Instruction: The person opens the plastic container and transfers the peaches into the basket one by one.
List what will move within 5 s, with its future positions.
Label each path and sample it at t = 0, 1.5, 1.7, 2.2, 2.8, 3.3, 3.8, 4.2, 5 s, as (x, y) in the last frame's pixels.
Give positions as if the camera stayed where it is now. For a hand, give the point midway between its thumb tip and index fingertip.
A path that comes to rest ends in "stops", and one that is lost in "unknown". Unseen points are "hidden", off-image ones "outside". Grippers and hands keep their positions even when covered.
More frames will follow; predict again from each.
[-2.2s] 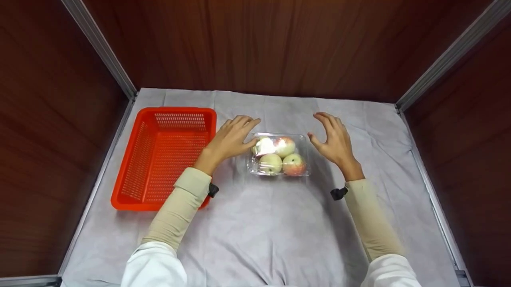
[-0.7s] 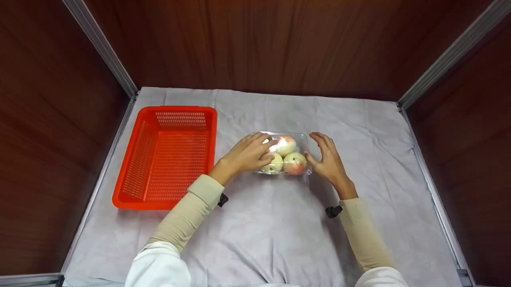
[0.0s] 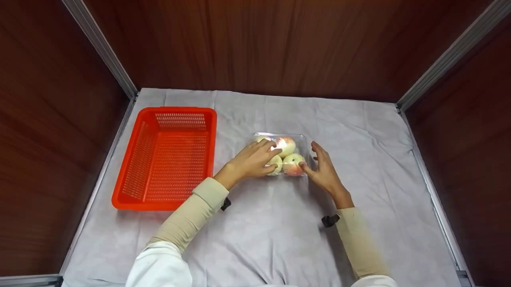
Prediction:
left hand: (283, 156) (282, 166) (280, 164) (281, 161) (281, 161) (282, 159) (282, 155) stops
right hand: (310, 150) (304, 158) stops

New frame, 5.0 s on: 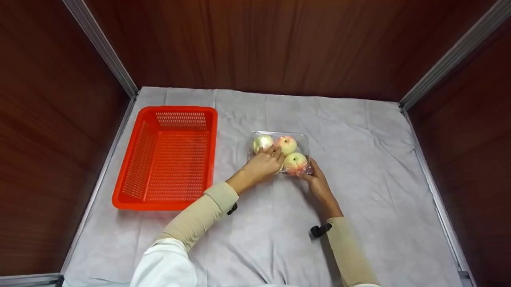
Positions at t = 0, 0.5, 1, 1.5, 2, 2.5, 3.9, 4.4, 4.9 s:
left hand: (283, 154) (284, 154) (283, 154) (282, 154) (282, 156) (279, 147) (283, 134) (283, 127) (277, 118)

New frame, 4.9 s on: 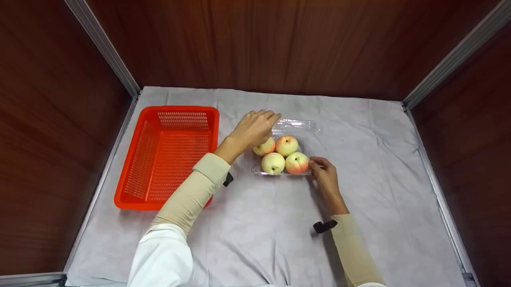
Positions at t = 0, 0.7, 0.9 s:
left hand: (279, 118) (272, 109) (271, 106)

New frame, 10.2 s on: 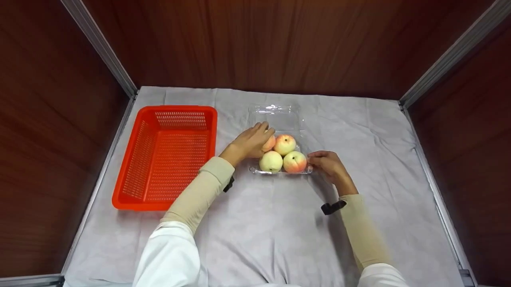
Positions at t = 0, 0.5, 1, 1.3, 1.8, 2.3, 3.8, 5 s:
pale yellow and pink peach: (265, 141) (264, 141) (264, 140) (263, 140) (262, 139) (263, 136) (257, 128) (250, 122)
left hand: (274, 138) (275, 138) (274, 139) (274, 141) (274, 142) (273, 139) (269, 132) (262, 125)

